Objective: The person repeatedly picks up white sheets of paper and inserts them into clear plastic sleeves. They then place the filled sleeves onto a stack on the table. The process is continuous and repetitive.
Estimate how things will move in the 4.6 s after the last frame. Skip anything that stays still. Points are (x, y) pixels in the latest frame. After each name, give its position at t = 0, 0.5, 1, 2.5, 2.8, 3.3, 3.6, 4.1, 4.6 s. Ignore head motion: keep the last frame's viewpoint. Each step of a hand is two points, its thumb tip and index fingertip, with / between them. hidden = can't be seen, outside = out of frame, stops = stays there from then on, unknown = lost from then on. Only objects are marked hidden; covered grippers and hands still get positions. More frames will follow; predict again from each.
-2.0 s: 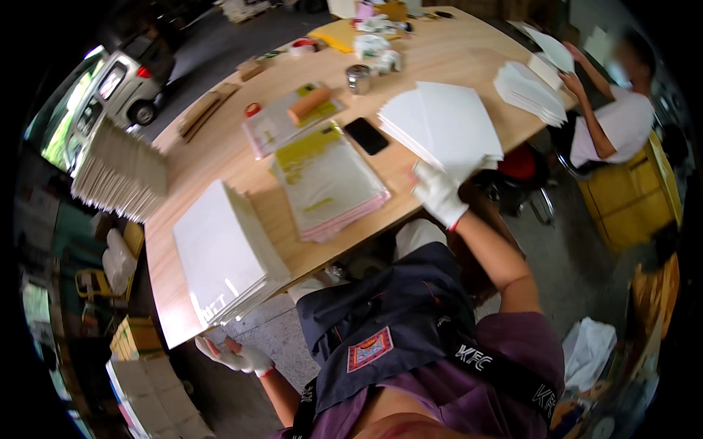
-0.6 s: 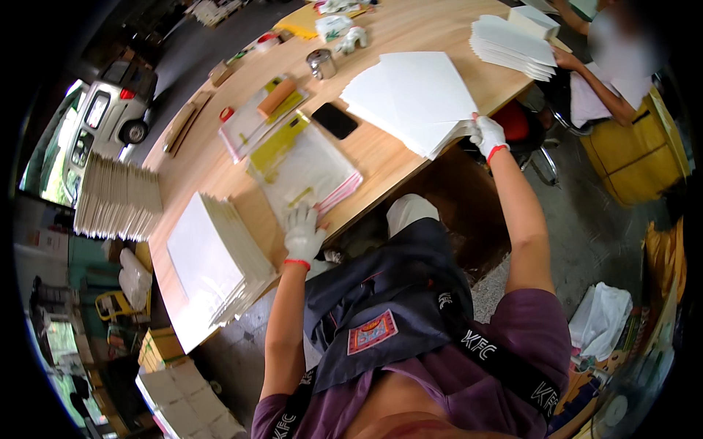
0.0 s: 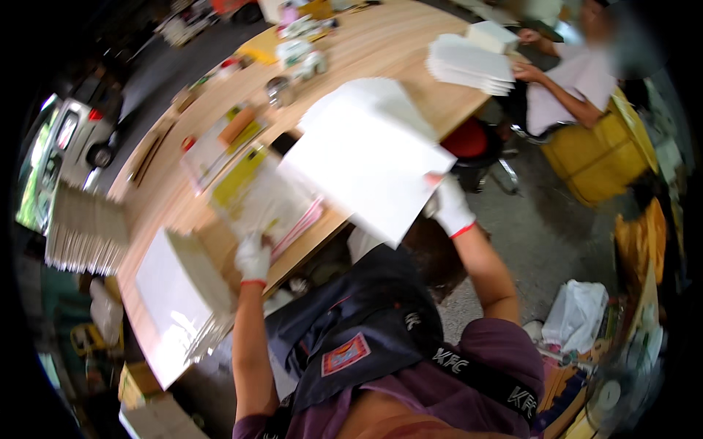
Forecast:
white paper sheet: (368, 167) (336, 241) (331, 235) (343, 241) (329, 249) (320, 249) (285, 222) stops
clear plastic sleeve: (261, 200) (259, 193) (258, 190) (252, 206) (256, 208) (282, 220) (286, 224) stops
left hand: (267, 242)/(263, 240) (253, 248)/(257, 236) (251, 245)/(253, 226) (265, 256)/(270, 258) (283, 259)/(280, 253) (323, 273)/(328, 264) (320, 276)/(324, 273) (293, 292)/(301, 287) (289, 291)/(298, 293)
right hand: (427, 174)/(422, 177) (386, 232)/(381, 236) (379, 233)/(374, 238) (399, 227)/(391, 231) (388, 244)/(378, 245) (369, 258)/(363, 263) (330, 263)/(317, 266) (299, 291)/(298, 285) (375, 236)/(371, 233)

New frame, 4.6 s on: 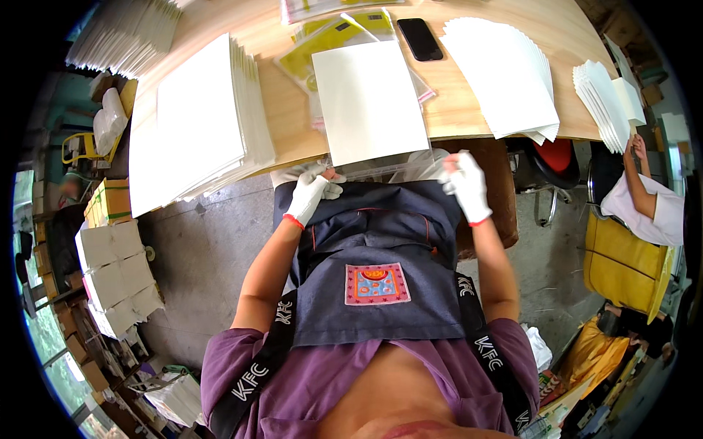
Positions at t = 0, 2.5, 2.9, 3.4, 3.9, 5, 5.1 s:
white paper sheet: (369, 102) (197, 116) stops
clear plastic sleeve: (369, 105) (197, 116) stops
white paper sheet: (505, 79) (505, 79) (508, 82) (501, 110) (416, 156) (395, 150) (378, 136)
clear plastic sleeve: hidden (355, 77) (355, 77) (343, 69) (337, 73) (341, 72) (357, 107)
left hand: (330, 169)/(336, 175) (197, 210)/(189, 205) (342, 170)/(342, 148) (326, 126)/(329, 113) (311, 124)/(319, 109) (386, 157)/(390, 145) (379, 170)/(380, 161)
right hand: (451, 171)/(448, 166) (389, 118)/(380, 126) (512, 125)/(508, 133) (525, 153)/(522, 149) (467, 181)/(458, 174) (429, 194)/(422, 193) (409, 183)/(402, 180)

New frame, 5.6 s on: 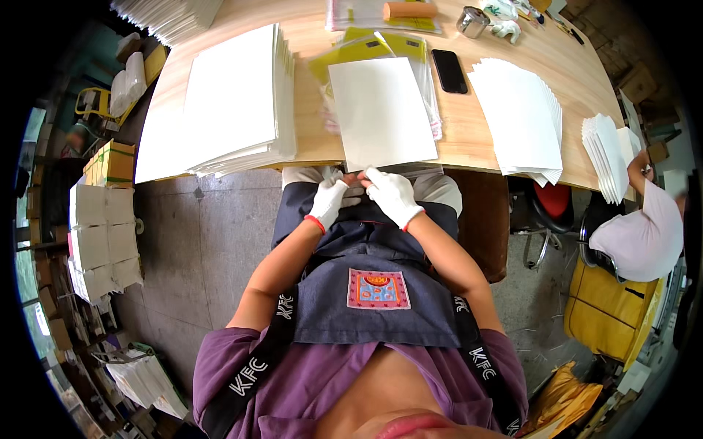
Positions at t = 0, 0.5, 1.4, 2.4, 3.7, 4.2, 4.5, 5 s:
white paper sheet: (381, 113) (379, 116) (380, 117) (370, 123) (232, 91) stops
clear plastic sleeve: (381, 115) (379, 119) (379, 121) (370, 124) (232, 91) stops
white paper sheet: (520, 117) (520, 117) (520, 117) (520, 117) (521, 121) (509, 141) (422, 197) (417, 169)
clear plastic sleeve: hidden hidden hidden hidden (376, 94) (368, 89) (363, 82) (365, 79)
left hand: (350, 176)/(356, 178) (336, 175)/(341, 179) (334, 180)/(339, 188) (337, 168)/(334, 157) (348, 186)/(354, 170) (345, 140)/(350, 124) (338, 134)/(340, 121) (337, 123)/(350, 114)
right hand: (364, 184)/(367, 178) (473, 181)/(474, 181) (484, 265)/(488, 262) (425, 169)/(418, 174) (516, 161)/(514, 165) (530, 189)/(530, 184) (494, 210)/(477, 196) (461, 205)/(455, 200)

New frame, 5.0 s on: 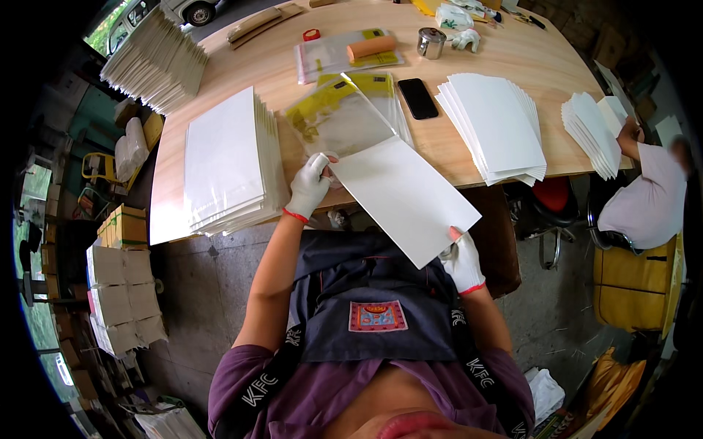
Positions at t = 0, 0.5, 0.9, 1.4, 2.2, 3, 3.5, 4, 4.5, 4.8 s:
white paper sheet: (404, 200) (398, 198) (373, 172) (359, 151) (358, 155) (357, 159) (351, 165) (348, 162) (359, 131) (286, 139)
clear plastic sleeve: (338, 126) (335, 132) (368, 164) (359, 154) (358, 158) (357, 162) (351, 165) (348, 162) (359, 131) (286, 139)
left hand: (323, 172)/(332, 161) (391, 179)/(387, 164) (381, 225)/(381, 216) (334, 217)/(339, 217) (324, 221)/(329, 220) (324, 229)/(322, 226) (323, 226)/(323, 222) (317, 214)/(317, 213) (320, 158)/(321, 161) (233, 194)/(237, 189)
right hand: (451, 225)/(444, 221) (446, 228)/(438, 224) (407, 219)/(400, 215) (354, 220)/(353, 214) (448, 228)/(444, 224) (492, 280)/(498, 282) (398, 208)/(398, 199) (386, 199)/(387, 186) (404, 164)/(412, 170) (345, 155)/(336, 157)

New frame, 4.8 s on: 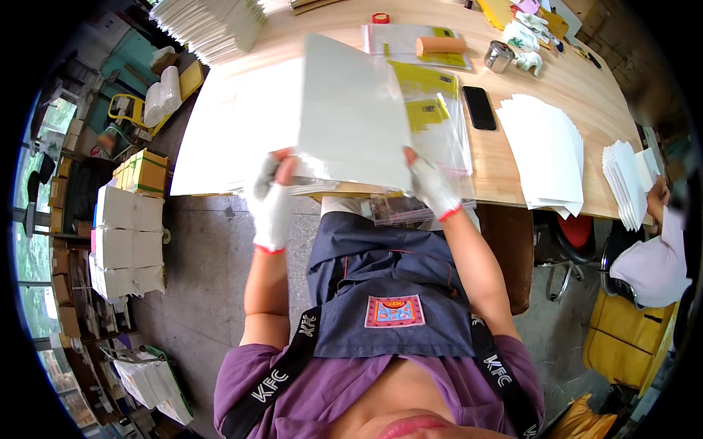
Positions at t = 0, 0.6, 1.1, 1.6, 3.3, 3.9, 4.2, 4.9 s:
white paper sheet: (351, 115) (279, 120) stops
clear plastic sleeve: (351, 115) (279, 120) stops
white paper sheet: (543, 151) (543, 151) (548, 155) (546, 176) (424, 173) (407, 144) stops
clear plastic sleeve: hidden (413, 145) (418, 144) (413, 146) (415, 164) (407, 147) stops
left hand: (289, 159)/(293, 155) (251, 212)/(241, 203) (406, 182)/(412, 158) (389, 163)/(394, 153) (422, 220)/(424, 214) (373, 207)/(378, 209) (367, 203)/(374, 207) (367, 211)/(370, 204)
right hand: (406, 146)/(395, 145) (447, 155)/(436, 164) (544, 192)/(539, 191) (557, 221)/(557, 216) (449, 223)/(442, 217) (387, 212)/(389, 207) (432, 203)/(428, 206) (440, 210)/(444, 200)

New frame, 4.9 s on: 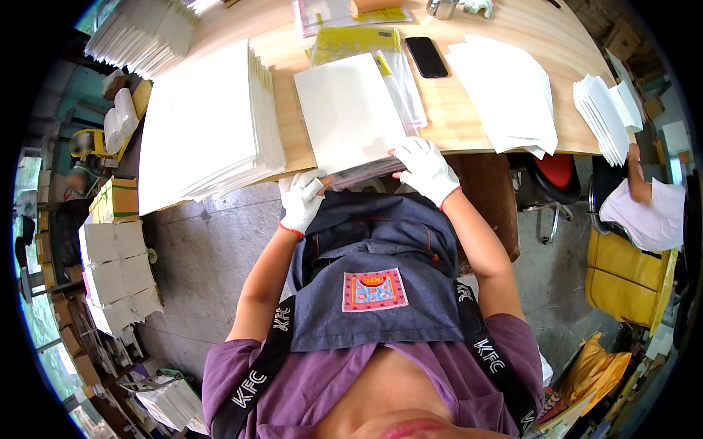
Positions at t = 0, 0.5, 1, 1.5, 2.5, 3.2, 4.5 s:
white paper sheet: (349, 112) (340, 122) (206, 105) (213, 117) stops
clear plastic sleeve: (349, 112) (340, 122) (206, 105) (213, 117) stops
white paper sheet: (509, 91) (509, 91) (509, 91) (509, 91) (508, 116) (422, 173) (374, 119)
clear plastic sleeve: hidden hidden (356, 113) (356, 113) (360, 87) (356, 92) (372, 119)
left hand: (324, 185)/(326, 177) (308, 175)/(305, 168) (170, 186)/(168, 171) (256, 218)/(240, 205) (351, 145)/(355, 127) (325, 136)/(334, 122) (383, 187)/(388, 183)
right hand: (399, 170)/(401, 158) (405, 141)/(415, 142) (277, 142)/(281, 149) (438, 140)/(440, 134) (529, 165)/(517, 172) (476, 199)/(468, 193) (418, 176)/(406, 168)

